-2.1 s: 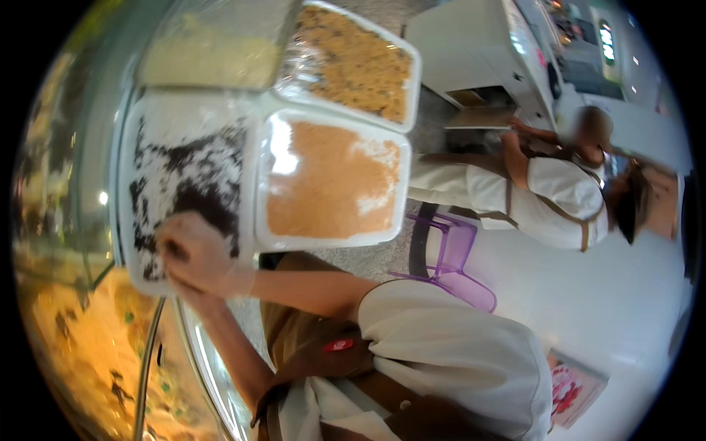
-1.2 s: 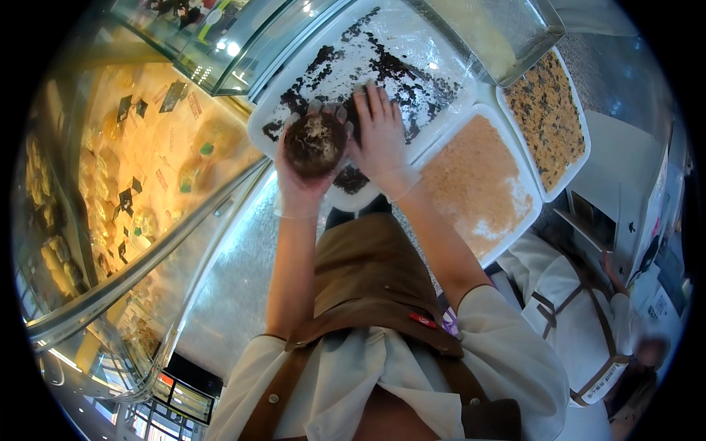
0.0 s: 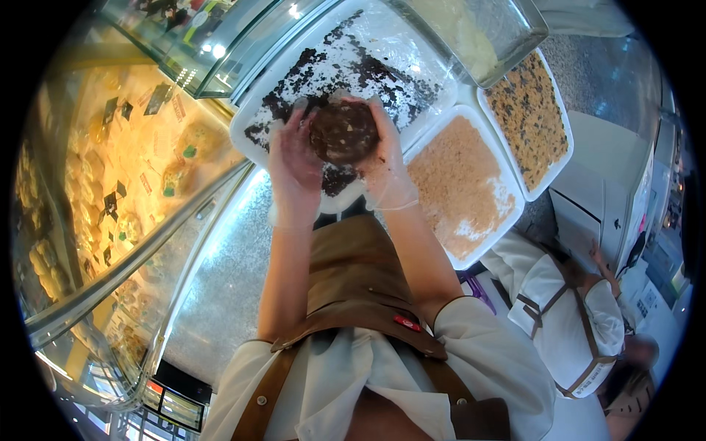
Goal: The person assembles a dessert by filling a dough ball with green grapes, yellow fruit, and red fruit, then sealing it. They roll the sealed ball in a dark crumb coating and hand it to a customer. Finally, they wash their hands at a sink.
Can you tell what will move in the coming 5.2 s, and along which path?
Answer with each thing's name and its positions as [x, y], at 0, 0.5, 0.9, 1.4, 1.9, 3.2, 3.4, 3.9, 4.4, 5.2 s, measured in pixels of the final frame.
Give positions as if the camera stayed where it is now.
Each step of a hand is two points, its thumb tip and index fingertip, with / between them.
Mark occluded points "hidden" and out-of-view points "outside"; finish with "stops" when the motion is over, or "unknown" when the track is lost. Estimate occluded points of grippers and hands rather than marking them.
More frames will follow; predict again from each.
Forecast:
dark crumb-coated dough ball: [343, 132] [341, 135] [318, 147] [310, 141] [328, 133] [305, 144] [303, 142] [303, 149] [282, 143] [550, 264]
left hand: [277, 126]/[306, 111] [289, 125]/[321, 109] [291, 126]/[315, 107] [282, 127]/[302, 113] [298, 117]/[320, 107] [284, 125]/[306, 106] [280, 120]/[306, 106] [281, 128]/[305, 107] [264, 128]/[289, 111] [562, 256]/[567, 254]
right hand: [375, 99]/[347, 100] [365, 101]/[345, 102] [358, 105]/[351, 91] [339, 113]/[339, 100] [359, 111]/[349, 97] [303, 141]/[317, 107] [302, 140]/[307, 119] [294, 149]/[299, 119] [374, 125]/[358, 107] [513, 330]/[508, 321]

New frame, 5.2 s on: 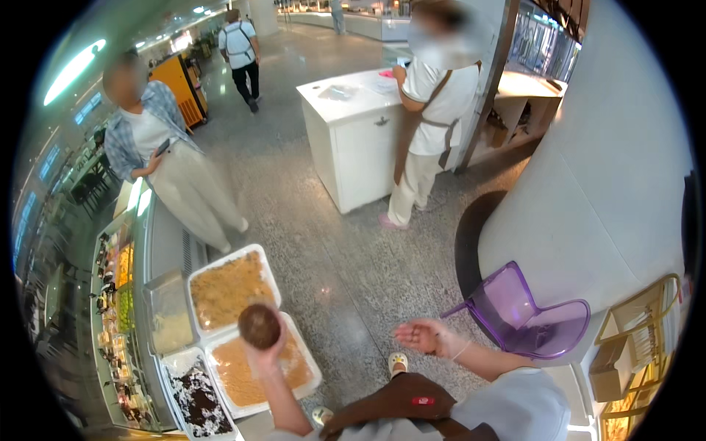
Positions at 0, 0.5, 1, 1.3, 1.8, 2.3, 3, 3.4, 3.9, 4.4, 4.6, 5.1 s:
dark crumb-coated dough ball: [259, 326] [346, 199] [359, 105] [369, 95] [380, 84] [380, 92] hidden hidden hidden hidden hidden hidden
left hand: [244, 320]/[253, 307] [338, 191]/[350, 184] [352, 98]/[363, 94] [360, 63]/[369, 62] [373, 76]/[380, 79] [375, 79]/[379, 88] [371, 45]/[374, 54] [315, 76]/[324, 82] [268, 231]/[265, 220] [349, 393]/[329, 381] [310, 393]/[296, 379] [162, 350]/[162, 353]
right hand: [411, 323]/[399, 330] [470, 239]/[460, 245] [463, 184]/[455, 189] [447, 156]/[440, 161] [367, 105]/[368, 109] [366, 100]/[367, 104] [401, 138]/[398, 142] [389, 152]/[386, 158] [292, 200]/[292, 212] [259, 304]/[268, 313] [213, 305]/[219, 313] [183, 322]/[183, 322]

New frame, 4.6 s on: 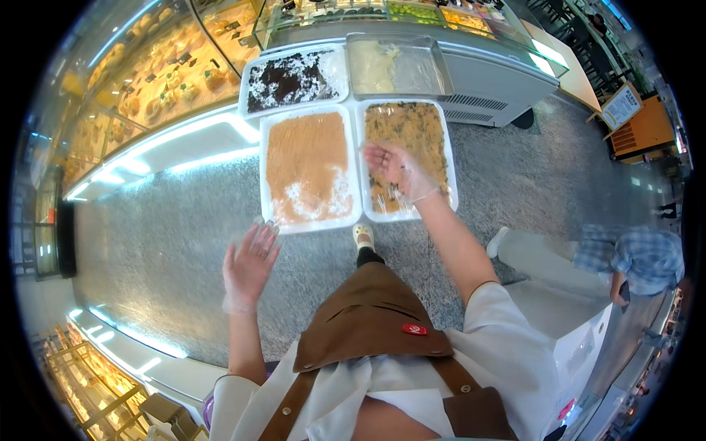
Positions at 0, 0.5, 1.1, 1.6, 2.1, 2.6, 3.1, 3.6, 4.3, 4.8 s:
clear plastic wrap sheet: [381, 66] [377, 64] [376, 57] [289, 64] [282, 78] [293, 87] [305, 83] stops
left hand: [231, 240]/[258, 225] [334, 56]/[336, 55] [368, 34]/[373, 34] [229, 39]/[240, 36] [181, 90]/[192, 89] [178, 97]/[189, 95] [164, 115]/[178, 107] [198, 171]/[227, 153] [156, 341]/[146, 301] [92, 334]/[65, 329]
right hand: [380, 142]/[369, 147] [381, 88]/[383, 87] [374, 85]/[376, 85] [266, 85]/[266, 82] [282, 79]/[292, 75] [292, 78]/[301, 83] [220, 101]/[222, 100] [304, 240]/[308, 240] [376, 343]/[373, 341] [350, 353]/[346, 351]

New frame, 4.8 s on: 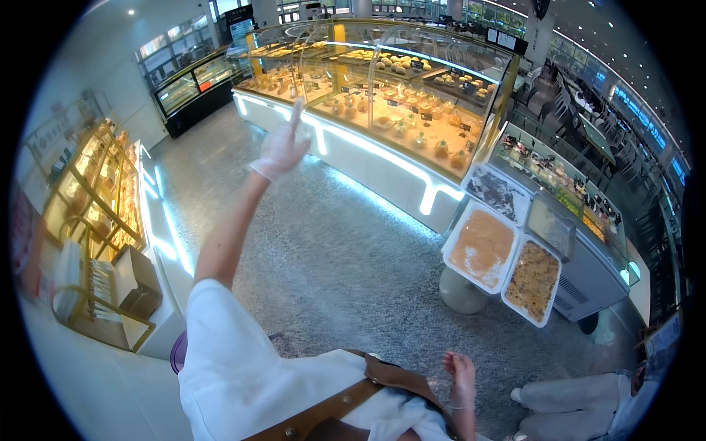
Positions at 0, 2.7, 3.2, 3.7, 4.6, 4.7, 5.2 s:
right hand: [457, 356]/[450, 355] [467, 398]/[460, 395] [465, 395]/[458, 394] [460, 361]/[457, 359] [436, 326]/[440, 324] [436, 329]/[440, 326] [444, 328]/[447, 325]

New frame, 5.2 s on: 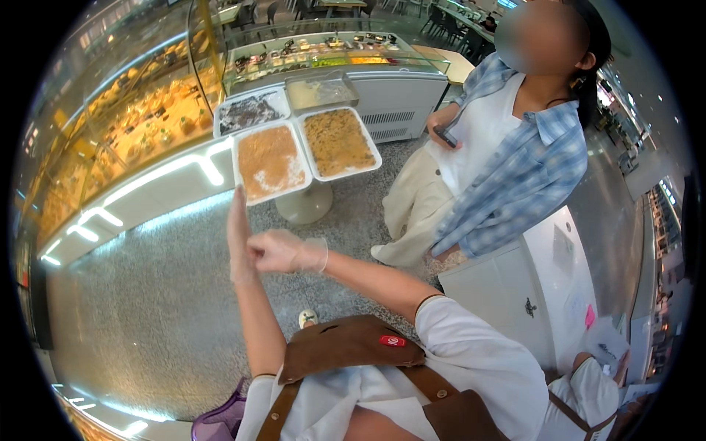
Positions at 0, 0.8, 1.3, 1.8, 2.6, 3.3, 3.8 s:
left hand: [229, 204]/[240, 190] [265, 228]/[294, 210] [344, 240]/[350, 235] [357, 239]/[356, 238] [368, 253]/[364, 238] [480, 294]/[484, 187] [509, 318]/[525, 218]
right hand: [257, 263]/[259, 257] [355, 181]/[316, 180] [373, 156]/[336, 153] [370, 154]/[334, 149] [407, 159]/[369, 143] [562, 301]/[587, 252] [546, 316]/[580, 274]

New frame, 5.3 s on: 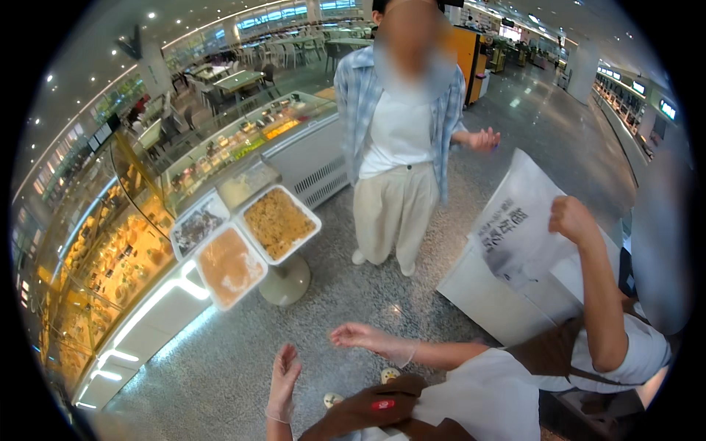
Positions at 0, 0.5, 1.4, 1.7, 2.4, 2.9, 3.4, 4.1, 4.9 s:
left hand: [300, 362]/[289, 346] [240, 385]/[239, 372] [175, 405]/[183, 398] [152, 403]/[158, 394] [111, 419]/[113, 408] unknown
right hand: [341, 341]/[332, 336] [265, 365]/[264, 362] [188, 370]/[191, 372] [159, 352]/[160, 357] [100, 340]/[101, 352] [73, 381]/[77, 393] unknown

